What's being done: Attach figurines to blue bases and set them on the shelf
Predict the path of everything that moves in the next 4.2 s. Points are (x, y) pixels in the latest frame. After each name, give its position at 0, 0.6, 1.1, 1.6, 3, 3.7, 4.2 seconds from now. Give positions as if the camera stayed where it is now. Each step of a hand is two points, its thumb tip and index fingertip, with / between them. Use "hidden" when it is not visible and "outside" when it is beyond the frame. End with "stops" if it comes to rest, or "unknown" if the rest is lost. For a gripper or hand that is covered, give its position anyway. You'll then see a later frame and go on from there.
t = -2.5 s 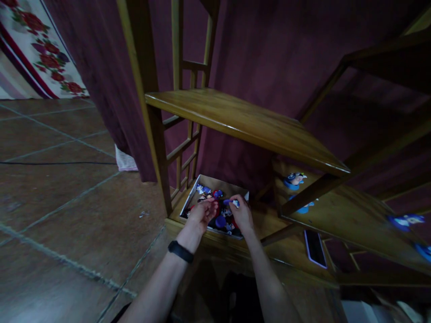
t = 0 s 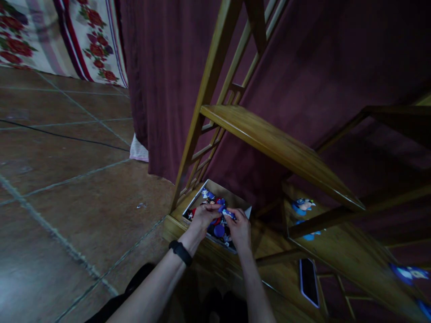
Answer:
small white and purple figurine: (229, 214) (228, 214) (226, 214) (221, 217) (219, 212) (221, 207) (219, 206)
round purple-blue base: (222, 204) (221, 205) (220, 205) (216, 214) stops
left hand: (224, 215)/(222, 208) (223, 215)/(221, 206) (221, 217)/(220, 206) (216, 219)/(216, 212) (214, 217)/(212, 211) (216, 214)/(213, 207) (217, 211)/(215, 207)
right hand: (228, 216)/(226, 211) (227, 215)/(225, 211) (225, 215)/(225, 210) (221, 218)/(217, 212) (219, 216)/(217, 208) (220, 214)/(221, 202) (223, 210)/(221, 209)

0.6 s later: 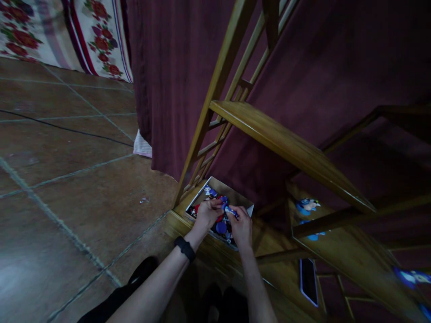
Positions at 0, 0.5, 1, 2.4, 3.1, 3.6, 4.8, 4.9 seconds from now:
small white and purple figurine: (231, 211) (229, 211) (224, 214) (222, 209) (224, 204) (222, 203) (223, 206) (224, 206)
round purple-blue base: (224, 202) (223, 202) (219, 211) (219, 212) (221, 206) (221, 209) stops
left hand: (227, 212)/(224, 203) (224, 214)/(224, 204) (219, 216)/(219, 209) (217, 214)/(215, 208) (219, 211)/(217, 204) (220, 208)/(218, 204) (223, 215)/(221, 209) (223, 213)/(222, 208)
right hand: (230, 213)/(228, 208) (228, 212)/(228, 207) (224, 215)/(220, 209) (222, 213)/(220, 205) (223, 211)/(225, 199) (226, 207)/(224, 206) (223, 212)/(220, 212) (224, 211)/(221, 212)

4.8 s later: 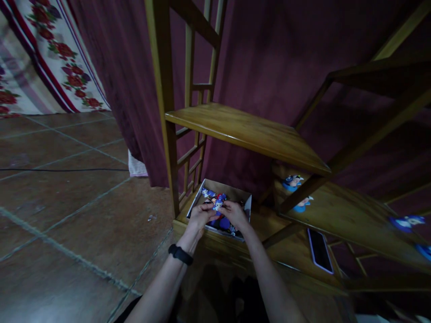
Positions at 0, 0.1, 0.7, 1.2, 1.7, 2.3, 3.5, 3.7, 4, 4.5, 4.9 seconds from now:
small white and purple figurine: (218, 204) (219, 204) (221, 206) (233, 262) (237, 293) (232, 301) (232, 291) (233, 288) (234, 290) (234, 287) (239, 291)
round purple-blue base: (216, 208) (217, 208) (222, 214) (232, 274) (237, 310) (232, 308) (232, 307) (232, 302) (233, 305) (232, 300) (236, 303)
left hand: (219, 212)/(216, 207) (219, 210)/(217, 206) (219, 213)/(220, 210) (229, 267)/(230, 266) (236, 303)/(234, 301) (235, 319)/(226, 297) (235, 303)/(232, 298) (236, 313)/(232, 291) (238, 316)/(233, 293) (238, 315)/(233, 291) (243, 318)/(236, 295)
right hand: (218, 209)/(217, 209) (219, 208)/(218, 210) (225, 210)/(224, 211) (240, 269)/(237, 263) (244, 304)/(239, 296) (231, 308)/(235, 293) (233, 301)/(233, 293) (237, 301)/(234, 292) (236, 302)/(235, 293) (232, 296)/(232, 287) (237, 302)/(237, 291)

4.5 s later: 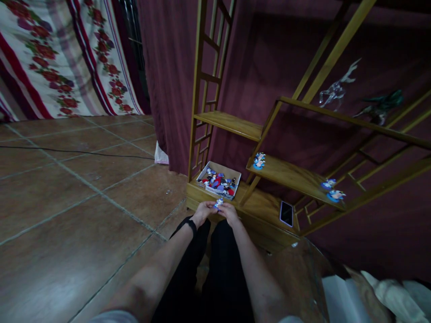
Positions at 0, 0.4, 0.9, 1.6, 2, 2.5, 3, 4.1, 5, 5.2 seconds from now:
left hand: (219, 211)/(218, 205) (221, 212)/(220, 206) (220, 213)/(217, 207) (218, 206)/(217, 202) (216, 203)/(214, 204) (217, 202)/(216, 204) (217, 202)/(215, 204) (216, 201)/(216, 203) (219, 205)/(218, 205) (218, 206)/(218, 205)

